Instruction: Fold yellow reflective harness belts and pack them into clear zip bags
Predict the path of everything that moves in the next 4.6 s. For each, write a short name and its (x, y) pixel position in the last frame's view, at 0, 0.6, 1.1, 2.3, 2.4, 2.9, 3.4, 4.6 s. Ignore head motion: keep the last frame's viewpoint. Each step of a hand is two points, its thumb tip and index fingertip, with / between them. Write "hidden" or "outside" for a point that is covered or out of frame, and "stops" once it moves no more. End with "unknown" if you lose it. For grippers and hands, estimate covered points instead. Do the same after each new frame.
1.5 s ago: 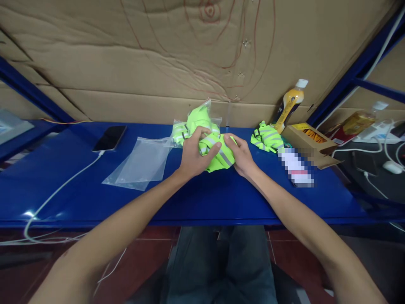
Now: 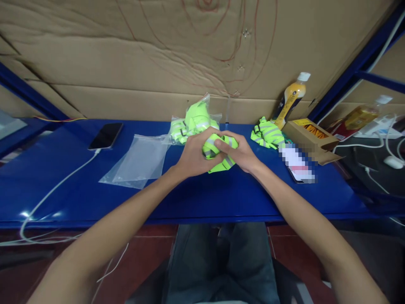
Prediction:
yellow reflective harness belt: (220, 152) (218, 157) (219, 142) (220, 153) (220, 153) (222, 152) (219, 156) (214, 157)
left hand: (226, 152)/(223, 139) (218, 135)/(218, 147) (216, 138)/(218, 121) (228, 172)/(222, 153) (228, 171)/(225, 155) (227, 172)/(229, 148) (229, 146)/(216, 154) (216, 138)/(216, 145)
right hand: (213, 142)/(214, 139) (207, 166)/(210, 149) (210, 151)/(214, 139) (208, 165)/(216, 152) (207, 162)/(216, 150) (211, 159)/(215, 146) (213, 148)/(216, 147) (205, 167)/(205, 146)

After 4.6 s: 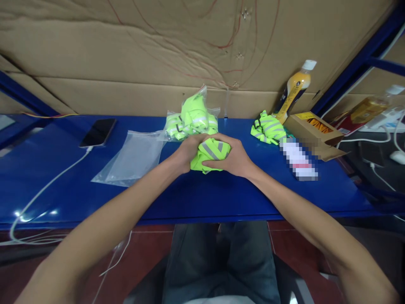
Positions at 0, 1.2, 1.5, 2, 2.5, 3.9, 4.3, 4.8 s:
yellow reflective harness belt: (211, 155) (218, 146) (218, 145) (226, 134) (230, 131) (228, 133) (226, 136) (230, 130)
clear zip bag: (135, 156) (135, 156) (135, 156) (144, 156) (135, 108) (186, 143) (190, 143) (189, 140)
left hand: (213, 133)/(214, 142) (218, 135)/(224, 129) (207, 123)/(220, 127) (169, 143)/(142, 142) (149, 95)/(143, 99) (203, 136)/(205, 127) (209, 159)/(199, 117) (209, 156)/(196, 124)
right hand: (201, 164)/(201, 143) (207, 151)/(214, 137) (208, 144)/(215, 136) (223, 131)/(227, 125) (227, 127)/(231, 122) (221, 133)/(227, 125) (219, 135)/(224, 126) (228, 125)/(231, 119)

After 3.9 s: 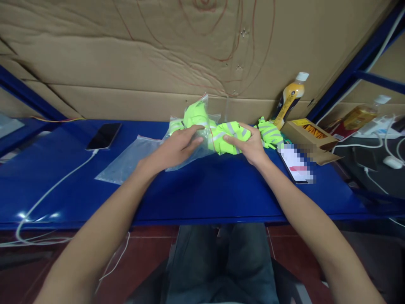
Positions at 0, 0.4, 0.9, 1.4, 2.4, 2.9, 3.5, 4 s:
yellow reflective harness belt: (228, 138) (226, 140) (229, 135) (235, 146) (234, 143) (234, 142) (225, 138) (220, 143)
clear zip bag: (189, 147) (192, 147) (192, 144) (195, 148) (200, 157) (193, 154) (182, 147) (186, 149)
left hand: (204, 141)/(206, 132) (210, 162)/(201, 123) (210, 159)/(198, 129) unknown
right hand: (222, 138)/(227, 131) (219, 140)/(224, 131) (228, 130)/(231, 125) (242, 139)/(228, 131) (240, 135)/(229, 128) (240, 133)/(229, 128) (219, 132)/(226, 128) (209, 142)/(216, 135)

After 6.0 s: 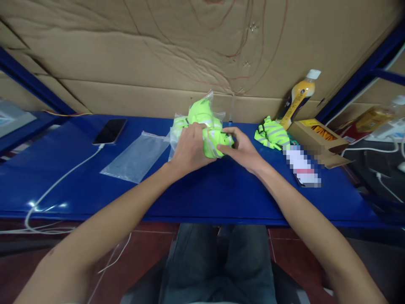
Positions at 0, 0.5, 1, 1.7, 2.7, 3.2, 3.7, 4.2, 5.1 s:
yellow reflective harness belt: (215, 143) (210, 148) (209, 146) (207, 144) (205, 133) (207, 149) (209, 159) (222, 235) outside
clear zip bag: (194, 144) (193, 144) (195, 146) (202, 142) (208, 130) (206, 145) (209, 155) (222, 229) outside
left hand: (215, 153)/(209, 130) (210, 149)/(212, 139) (215, 149)/(217, 137) (210, 157)/(216, 124) (221, 148)/(204, 117) (206, 121)/(201, 138) (205, 127)/(208, 135) (211, 194)/(214, 190) outside
right hand: (215, 148)/(219, 135) (212, 154)/(210, 146) (214, 154)/(215, 154) (212, 144)/(216, 136) (213, 136)/(221, 123) (225, 126)/(228, 127) (231, 133)/(234, 138) (244, 203)/(246, 185) outside/(221, 296)

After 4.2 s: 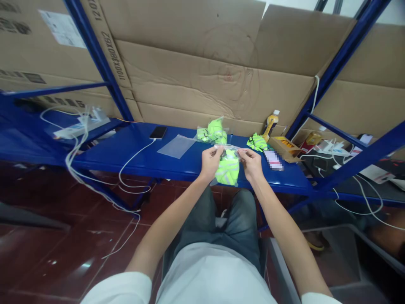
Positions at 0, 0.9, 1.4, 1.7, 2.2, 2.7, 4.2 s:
yellow reflective harness belt: (228, 168) (218, 207) (219, 203) (223, 173) (223, 162) (221, 156) (227, 130)
clear zip bag: (228, 165) (218, 203) (219, 200) (223, 171) (223, 159) (221, 153) (227, 128)
left hand: (226, 145)/(225, 152) (222, 175)/(218, 175) (225, 176)/(221, 173) (228, 155)/(225, 154) (227, 143)/(224, 143) (218, 138)/(216, 140) (228, 129)/(224, 123)
right hand: (237, 149)/(238, 151) (225, 177)/(228, 175) (224, 177)/(228, 173) (227, 156)/(230, 154) (228, 145)/(231, 144) (231, 143)/(234, 144) (225, 137)/(228, 135)

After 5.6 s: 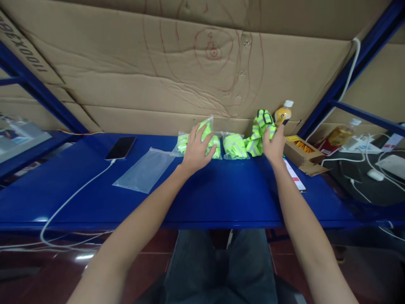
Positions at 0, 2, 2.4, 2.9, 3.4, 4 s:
yellow reflective harness belt: (261, 133) (218, 124) (223, 131) (213, 130) (220, 135) (222, 138)
left hand: (216, 145)/(215, 136) (208, 119)/(209, 101) (226, 121)/(221, 103) (222, 110)/(216, 100) (226, 118)/(229, 107) (226, 122)/(229, 112)
right hand: (268, 129)/(271, 125) (232, 114)/(241, 118) (218, 119)/(225, 123) (215, 118)/(211, 91) (227, 103)/(230, 106) (229, 109)/(236, 111)

